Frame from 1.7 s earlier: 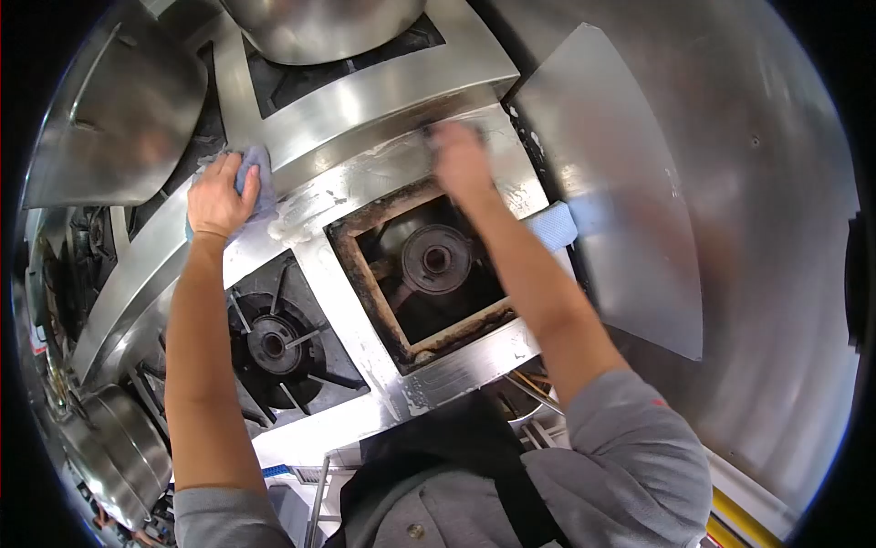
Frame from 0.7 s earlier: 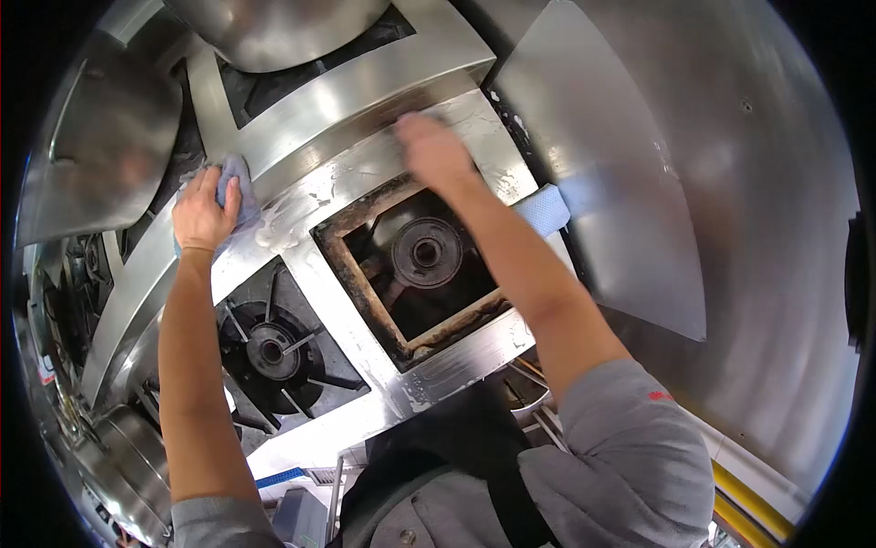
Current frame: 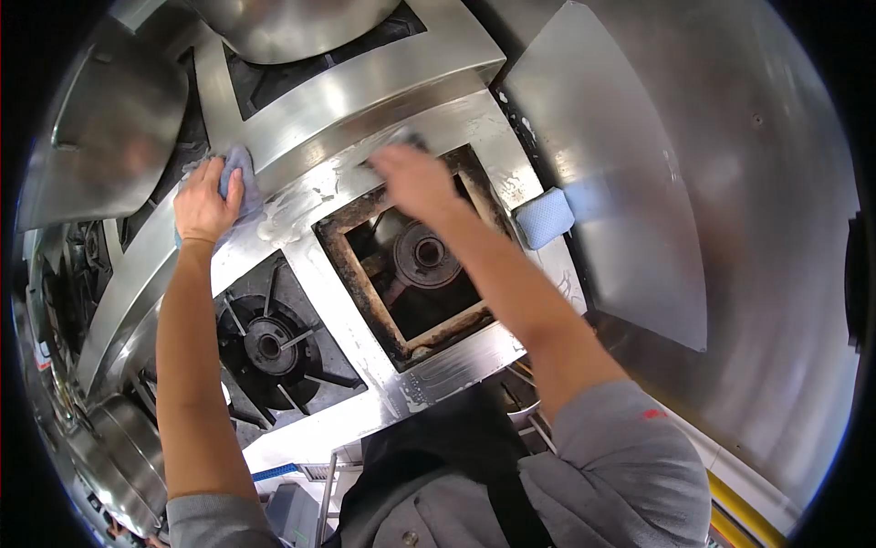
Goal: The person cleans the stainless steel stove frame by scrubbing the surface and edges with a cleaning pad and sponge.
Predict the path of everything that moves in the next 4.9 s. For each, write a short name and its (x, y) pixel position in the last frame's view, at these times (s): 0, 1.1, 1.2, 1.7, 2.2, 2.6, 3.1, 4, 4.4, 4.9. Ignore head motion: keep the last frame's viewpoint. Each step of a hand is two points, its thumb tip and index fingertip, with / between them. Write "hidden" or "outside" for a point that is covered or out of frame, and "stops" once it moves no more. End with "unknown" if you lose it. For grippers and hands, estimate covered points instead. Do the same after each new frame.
dark scouring pad: (400, 148) (427, 154) (466, 135) (468, 109) (459, 113) (374, 148) (322, 175) (341, 190) (381, 165) (461, 117)
right hand: (396, 178)/(378, 155) (426, 178)/(412, 158) (451, 157)/(442, 137) (465, 125)/(454, 104) (454, 127)/(441, 108) (372, 164)/(359, 152) (318, 200)/(303, 180) (336, 221)/(312, 199) (374, 191)/(353, 169) (439, 143)/(419, 121)

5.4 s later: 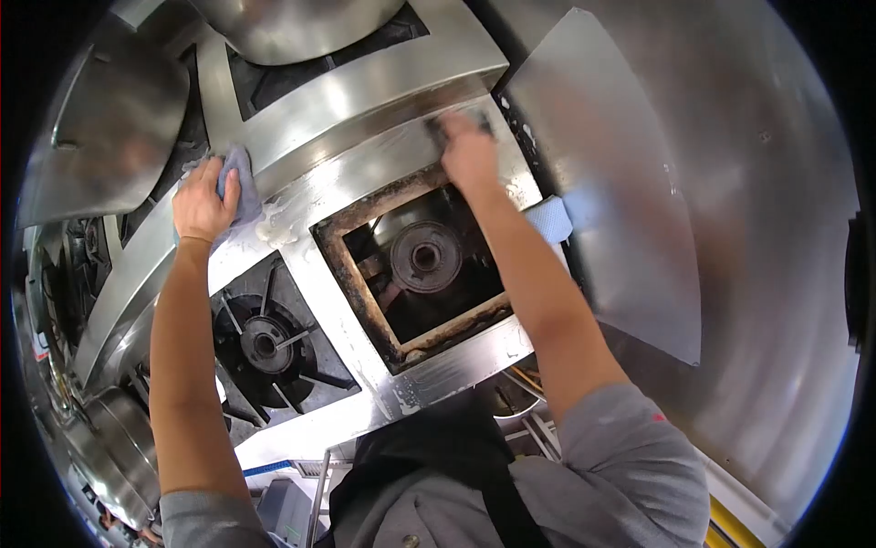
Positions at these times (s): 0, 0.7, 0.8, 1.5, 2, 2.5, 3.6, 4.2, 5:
dark scouring pad: (458, 127) (361, 171) (357, 174) (403, 159) (456, 158) (427, 185) (454, 158) (367, 190) (342, 201)
right hand: (456, 135)/(444, 117) (357, 194)/(344, 167) (359, 205)/(338, 182) (402, 184)/(389, 160) (450, 177)/(437, 150) (421, 205)/(409, 176) (447, 178)/(436, 146) (362, 221)/(344, 195) (333, 235)/(319, 208)

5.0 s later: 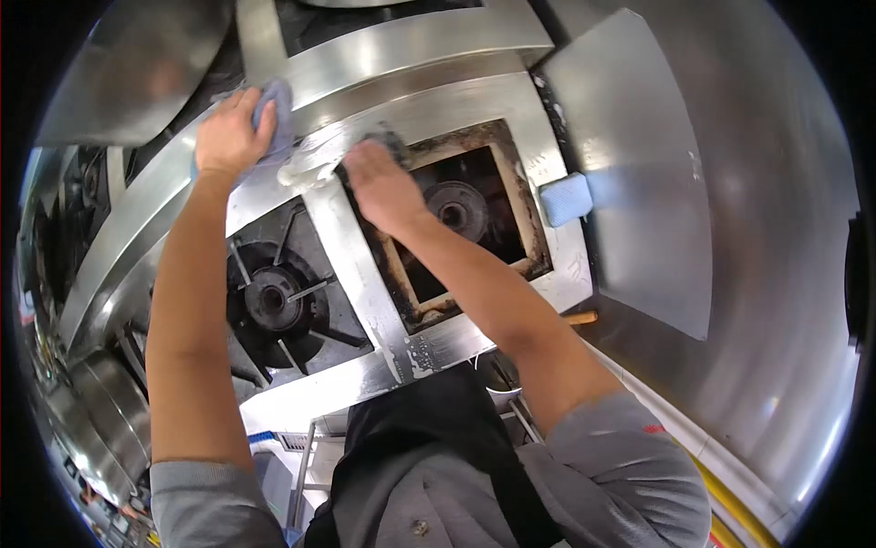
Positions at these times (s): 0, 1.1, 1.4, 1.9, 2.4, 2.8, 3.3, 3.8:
dark scouring pad: (376, 151) (512, 86) (531, 88) (529, 92) (448, 64) (337, 90) (375, 75) (333, 83)
blue-grey cleaning cloth: (266, 115) (267, 118) (268, 117) (269, 120) (266, 123) (191, 175) stops
left hand: (268, 104)/(256, 98) (268, 103)/(256, 98) (269, 103)/(257, 99) (271, 102)/(258, 99) (273, 104)/(258, 104) (189, 163)/(183, 157) stops
right hand: (363, 184)/(352, 155) (505, 100)/(498, 74) (522, 102)/(517, 77) (510, 104)/(506, 76) (412, 59)/(449, 42) (311, 110)/(319, 81) (355, 81)/(351, 65) (313, 113)/(306, 92)

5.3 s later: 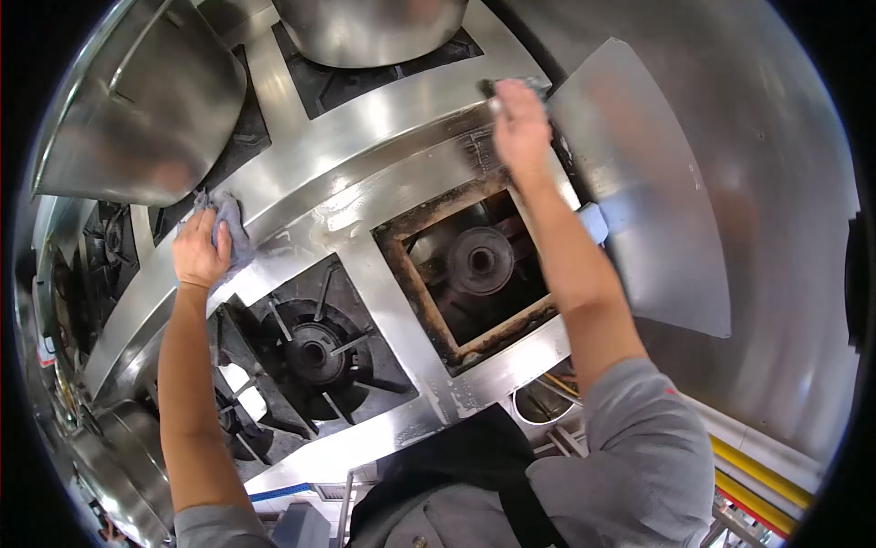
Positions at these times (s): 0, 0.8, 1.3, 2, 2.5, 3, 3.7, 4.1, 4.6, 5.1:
dark scouring pad: (513, 93) (520, 86) (504, 81) (460, 87) (503, 81) (497, 83) (527, 90) (300, 191) (358, 182) (300, 206)
right hand: (486, 112)/(487, 86) (502, 95)/(499, 80) (496, 94)/(487, 78) (447, 99)/(447, 84) (491, 92)/(489, 74) (470, 102)/(462, 84) (508, 84)/(529, 85) (260, 194)/(321, 185) (317, 165)/(382, 167) (268, 208)/(323, 193)

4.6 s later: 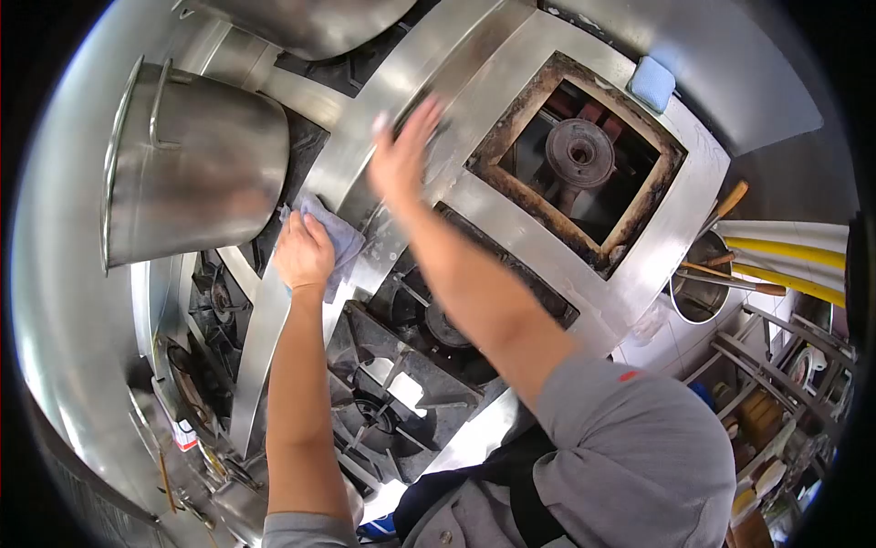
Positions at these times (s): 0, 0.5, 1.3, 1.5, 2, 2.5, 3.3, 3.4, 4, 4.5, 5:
dark scouring pad: (423, 121) (380, 167) (352, 190) (415, 128) (364, 195) (397, 147) (364, 194) (401, 140) (408, 134) (398, 137) (367, 201)
blue-grey cleaning cloth: (326, 237) (325, 235) (311, 225) (327, 236) (316, 226) (329, 235) (315, 225) (328, 236) stops
right hand: (376, 122)/(437, 100) (350, 180)/(396, 147) (325, 221)/(354, 173) (378, 137)/(425, 114) (333, 217)/(374, 174) (356, 168)/(403, 131) (327, 226)/(369, 177) (357, 155)/(411, 122) (362, 149)/(420, 120) (358, 159)/(416, 125) (327, 240)/(376, 185)

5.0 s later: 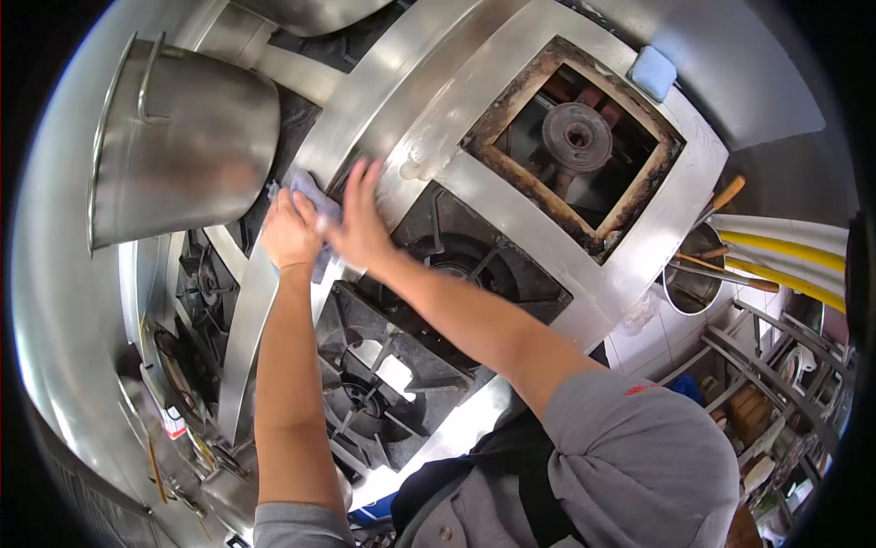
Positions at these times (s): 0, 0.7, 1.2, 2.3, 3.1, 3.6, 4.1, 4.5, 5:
dark scouring pad: (359, 178) (417, 85) (419, 84) (481, 16) outside (491, 9) outside (492, 5) outside
blue-grey cleaning cloth: (312, 210) (317, 215) (319, 217) (341, 160) stops
left hand: (297, 194)/(289, 193) (298, 193)/(289, 194) (298, 194)/(291, 198) (327, 141)/(318, 149) stops
right hand: (316, 218)/(367, 162) (365, 109)/(432, 76) (370, 107)/(435, 67) (428, 21)/(494, 11) outside (461, 10)/(506, 3) outside outside/(507, 4) outside

